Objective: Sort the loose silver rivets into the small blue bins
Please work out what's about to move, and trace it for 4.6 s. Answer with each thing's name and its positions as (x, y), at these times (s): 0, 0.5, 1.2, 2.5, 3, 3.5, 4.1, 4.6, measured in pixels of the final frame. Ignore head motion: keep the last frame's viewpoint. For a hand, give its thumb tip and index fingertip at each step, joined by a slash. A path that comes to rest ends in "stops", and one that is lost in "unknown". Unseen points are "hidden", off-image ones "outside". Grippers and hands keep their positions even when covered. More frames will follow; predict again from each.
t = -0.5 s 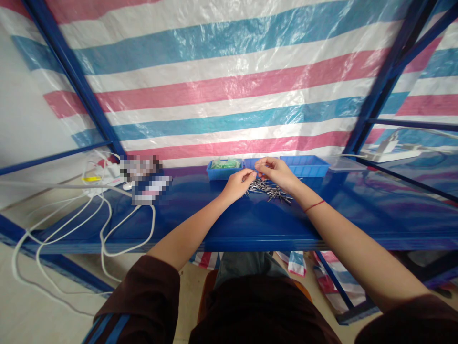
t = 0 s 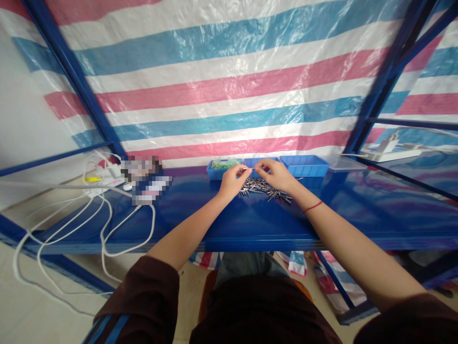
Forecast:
silver rivet: (250, 169) (296, 156) hidden hidden hidden hidden hidden hidden
silver rivet: hidden hidden hidden (253, 170) (255, 171) (253, 167) (282, 155) hidden
left hand: (250, 170)/(249, 171) (258, 191)/(259, 187) (257, 186)/(256, 188) (253, 175)/(252, 171) (255, 173)/(259, 174) (253, 172)/(253, 170) (258, 186)/(259, 184) (257, 190)/(260, 190)
right hand: (255, 170)/(255, 172) (292, 151)/(294, 156) (264, 166)/(264, 171) (254, 173)/(254, 172) (255, 168)/(257, 171) (255, 168)/(255, 168) (281, 151)/(280, 158) (281, 149)/(273, 160)

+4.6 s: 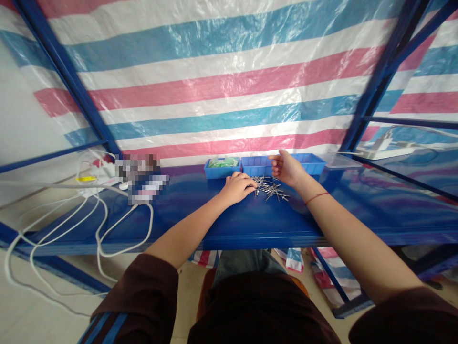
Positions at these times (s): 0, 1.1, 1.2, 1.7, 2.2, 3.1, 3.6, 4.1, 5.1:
silver rivet: hidden hidden hidden hidden hidden (250, 168) (253, 167) (250, 168) (280, 156)
left hand: (255, 189)/(257, 188) (252, 175)/(252, 175) (253, 175)/(252, 175) (251, 174)/(247, 165) (260, 193)/(264, 193) (248, 166)/(250, 164) (254, 173)/(254, 175) (251, 169)/(248, 171) (258, 191)/(259, 192)
right hand: (278, 148)/(270, 158) (250, 169)/(251, 171) (250, 170)/(250, 172) (258, 175)/(258, 177) (279, 154)/(275, 159) (252, 172)/(252, 176) (254, 166)/(256, 168) (254, 167)/(253, 170) (283, 155)/(280, 156)

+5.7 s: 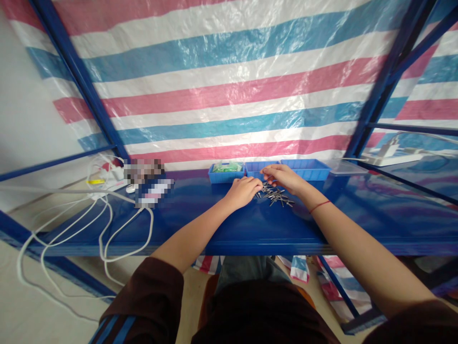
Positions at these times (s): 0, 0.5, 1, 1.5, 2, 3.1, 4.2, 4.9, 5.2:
silver rivet: hidden (255, 173) (255, 174) (251, 173) (293, 158) hidden hidden hidden hidden
silver rivet: hidden hidden hidden hidden hidden (257, 176) (256, 177) (255, 172) (290, 157)
left hand: (261, 187)/(261, 189) (252, 173)/(254, 175) (256, 175)/(258, 177) (253, 175)/(253, 172) (264, 198)/(266, 194) (255, 175)/(259, 178) (262, 181)/(262, 180) (252, 174)/(252, 169) (260, 192)/(260, 188)
right hand: (263, 173)/(261, 175) (260, 173)/(254, 173) (256, 172)/(256, 175) (257, 174)/(256, 177) (293, 157)/(292, 160) (259, 182)/(258, 185) (256, 175)/(259, 177) (258, 174)/(262, 183) (290, 149)/(284, 162)

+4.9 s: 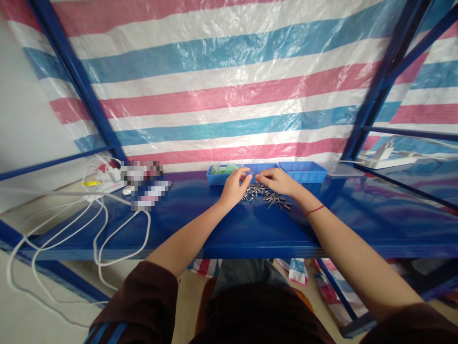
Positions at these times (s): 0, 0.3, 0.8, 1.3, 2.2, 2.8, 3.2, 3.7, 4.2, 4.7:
silver rivet: (253, 174) (288, 160) hidden hidden hidden hidden hidden hidden hidden hidden
silver rivet: hidden hidden hidden (252, 175) (252, 172) (285, 161) hidden hidden hidden hidden
left hand: (250, 177)/(250, 171) (258, 194)/(258, 190) (258, 189)/(259, 191) (253, 176)/(256, 179) (250, 175)/(251, 174) (259, 195)/(259, 190) (259, 197)/(259, 198) (255, 191)/(258, 189) (254, 182)/(253, 180) (254, 182)/(252, 182)
right hand: (256, 177)/(260, 185) (288, 152)/(282, 165) (270, 163)/(269, 170) (254, 175)/(252, 177) (257, 174)/(254, 174) (282, 165)/(287, 167) (282, 164)/(280, 166) (264, 175)/(263, 179) (255, 181)/(255, 180) (255, 179)/(253, 179)

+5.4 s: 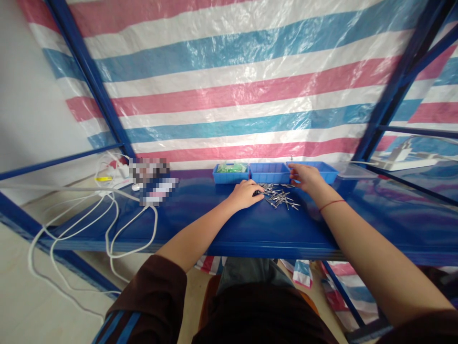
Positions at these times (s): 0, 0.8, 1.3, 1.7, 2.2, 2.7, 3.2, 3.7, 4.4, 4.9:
silver rivet: hidden hidden (257, 178) (256, 178) (261, 179) (261, 176) (260, 172) (295, 165) hidden hidden
left hand: (264, 196)/(264, 192) (263, 188)/(263, 191) (257, 175)/(259, 176) (255, 171)/(255, 172) (261, 179)/(262, 181) (264, 180)/(264, 181) (258, 178)/(257, 174) (264, 196)/(265, 197) (262, 177)/(264, 176) (258, 174)/(259, 174)
right hand: (288, 166)/(292, 168) (273, 172)/(272, 174) (254, 190)/(256, 189) (258, 182)/(258, 184) (267, 175)/(270, 179) (264, 175)/(264, 176) (264, 174)/(268, 180) (295, 161)/(290, 166) (261, 186)/(259, 185) (262, 184)/(261, 184)

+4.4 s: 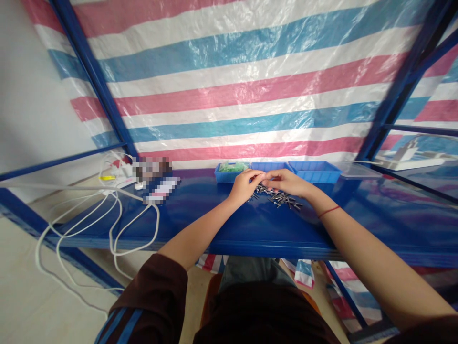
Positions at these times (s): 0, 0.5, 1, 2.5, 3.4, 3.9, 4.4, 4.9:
silver rivet: hidden hidden hidden hidden (261, 178) (258, 176) (259, 174) (293, 164)
left hand: (263, 176)/(266, 175) (259, 173)/(260, 173) (262, 178)/(264, 179) (266, 191)/(265, 193) (266, 183)/(263, 182) (263, 180)/(262, 179) (261, 180)/(258, 167) (267, 195)/(272, 191)
right hand: (263, 185)/(260, 184) (263, 183)/(263, 184) (267, 172)/(270, 176) (270, 178)/(268, 181) (263, 175)/(264, 178) (263, 176)/(261, 178) (267, 179)/(266, 184) (297, 162)/(294, 165)

